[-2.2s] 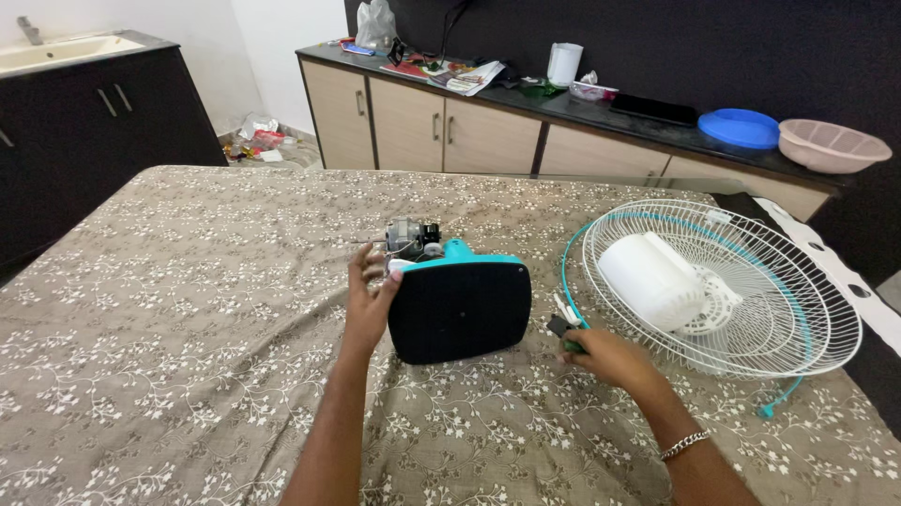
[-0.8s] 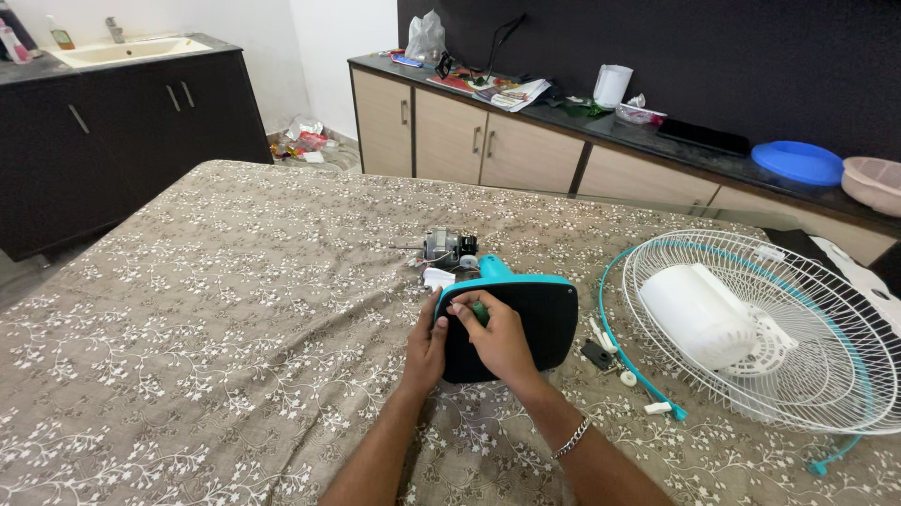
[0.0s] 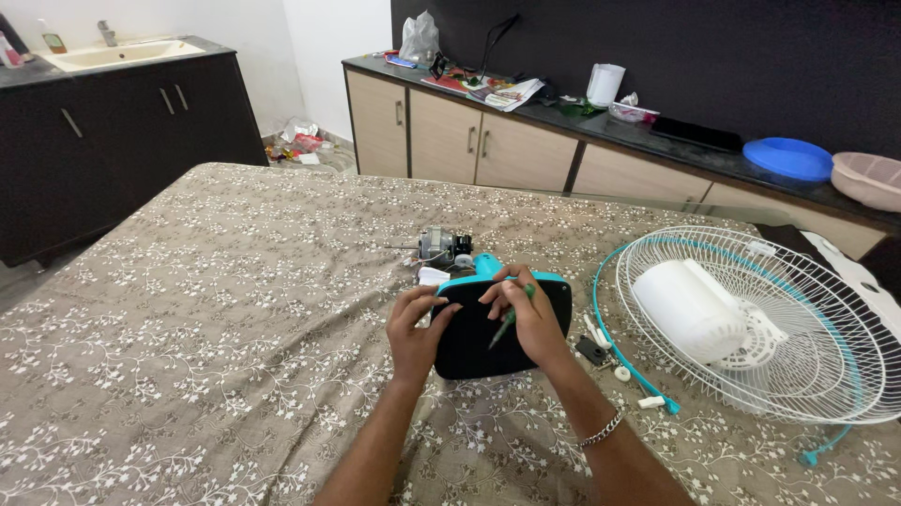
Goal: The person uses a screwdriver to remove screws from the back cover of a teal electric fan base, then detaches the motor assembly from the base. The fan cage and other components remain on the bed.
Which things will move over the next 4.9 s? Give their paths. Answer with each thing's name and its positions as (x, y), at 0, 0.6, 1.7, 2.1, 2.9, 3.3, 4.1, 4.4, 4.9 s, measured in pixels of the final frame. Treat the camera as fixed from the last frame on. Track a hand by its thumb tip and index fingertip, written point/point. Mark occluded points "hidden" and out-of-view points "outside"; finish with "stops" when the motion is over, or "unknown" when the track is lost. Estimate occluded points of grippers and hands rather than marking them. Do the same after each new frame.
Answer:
green-handled screwdriver: (510, 318) (500, 302) (474, 335) (475, 332) (470, 331) (463, 334) (454, 328) stops
right hand: (509, 279)/(497, 283) (487, 308)/(486, 293) (466, 336)/(470, 327) (470, 335)/(479, 329) (467, 337)/(472, 334) (467, 337)/(456, 331) (451, 361)/(438, 354) stops

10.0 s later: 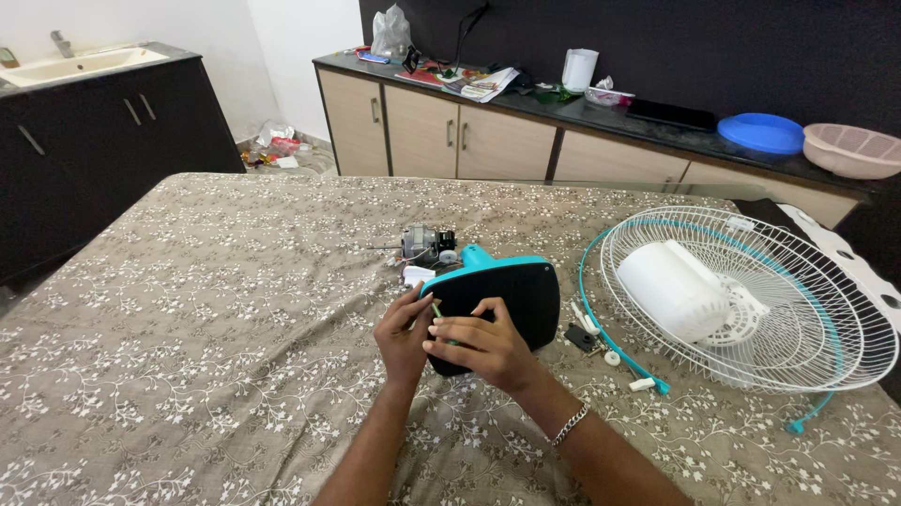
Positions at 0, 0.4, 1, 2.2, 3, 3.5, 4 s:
teal fan base with black bottom cover: (491, 311) (492, 310) (495, 311) (487, 289) (474, 269) stops
green-handled screwdriver: (439, 316) (440, 318) (450, 339) (589, 297) (609, 375) (556, 354) (487, 335)
left hand: (430, 307)/(429, 294) (431, 307)/(430, 292) (443, 310)/(418, 286) (449, 307)/(443, 308) (435, 302)/(449, 300) (443, 310)/(451, 300) (440, 308)/(460, 303)
right hand: (443, 349)/(429, 347) (445, 346)/(431, 344) (437, 346)/(444, 332) (571, 303)/(579, 309) (611, 394)/(612, 387) (553, 371)/(549, 362) (468, 349)/(466, 344)

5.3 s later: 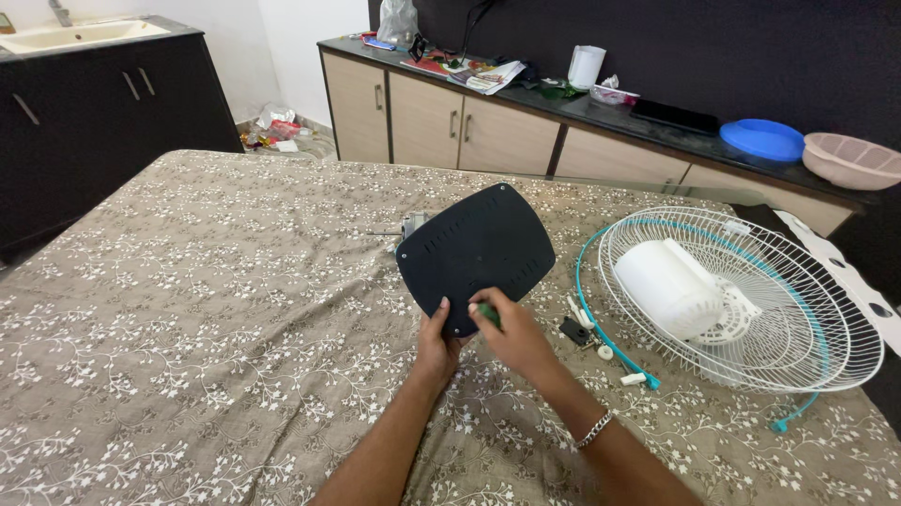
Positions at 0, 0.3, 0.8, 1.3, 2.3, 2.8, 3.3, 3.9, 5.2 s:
green-handled screwdriver: (489, 312) (495, 307) (487, 313) (487, 319) (473, 334) (465, 330) stops
right hand: (475, 313)/(478, 310) (477, 314)/(482, 314) (473, 320)/(472, 318) (470, 325)/(466, 321) (457, 339)/(482, 308) (461, 344)/(463, 313) (460, 346)/(456, 334) (472, 344)/(460, 334) (456, 353)/(450, 345)

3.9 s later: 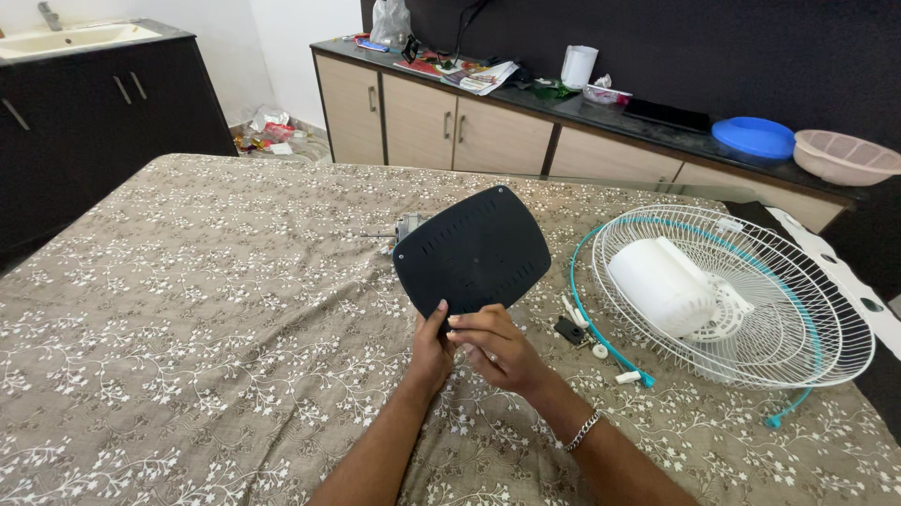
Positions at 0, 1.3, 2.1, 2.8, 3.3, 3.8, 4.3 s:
right hand: (467, 346)/(456, 337) (451, 356)/(446, 348) (460, 351)/(449, 337) (452, 352)/(449, 343) (454, 357)/(445, 352) (453, 358)/(450, 344) (456, 356)/(451, 340)

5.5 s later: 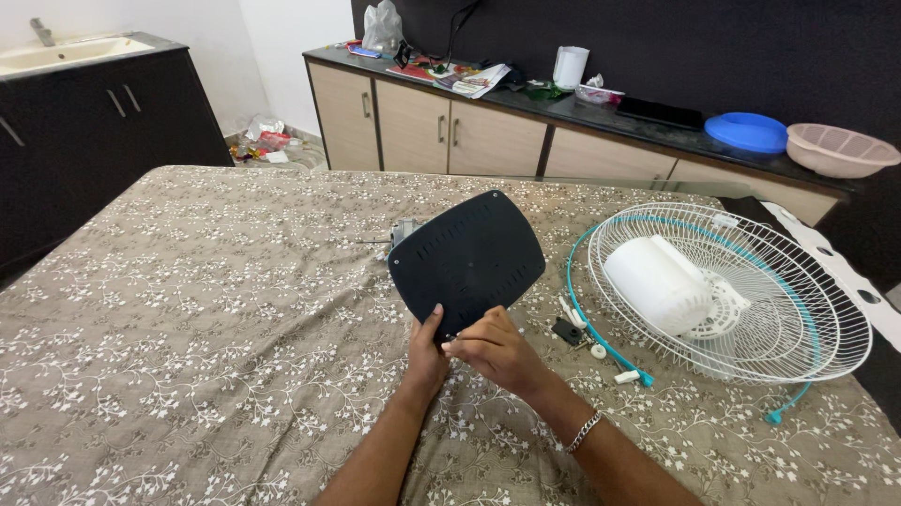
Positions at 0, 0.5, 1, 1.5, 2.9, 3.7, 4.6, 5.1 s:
teal fan base with black bottom cover: (466, 264) (468, 265) (468, 264) (469, 266) (472, 270) (486, 278) (487, 278) (495, 280)
green-handled screwdriver: (455, 340) (455, 341) (457, 342) (458, 340) (479, 331) (483, 360) (481, 353) (479, 348)
left hand: (435, 309)/(439, 293) (436, 309)/(440, 294) (437, 308)/(441, 292) (437, 308)/(439, 291) (442, 309)/(442, 296) (464, 313)/(448, 294) (461, 314)/(444, 296) (471, 312)/(457, 299)
right hand: (450, 357)/(448, 348) (450, 361)/(445, 350) (453, 360)/(450, 345) (458, 352)/(452, 342) (481, 339)/(489, 326) (482, 367)/(497, 369) (481, 356)/(489, 361) (482, 360)/(491, 359)

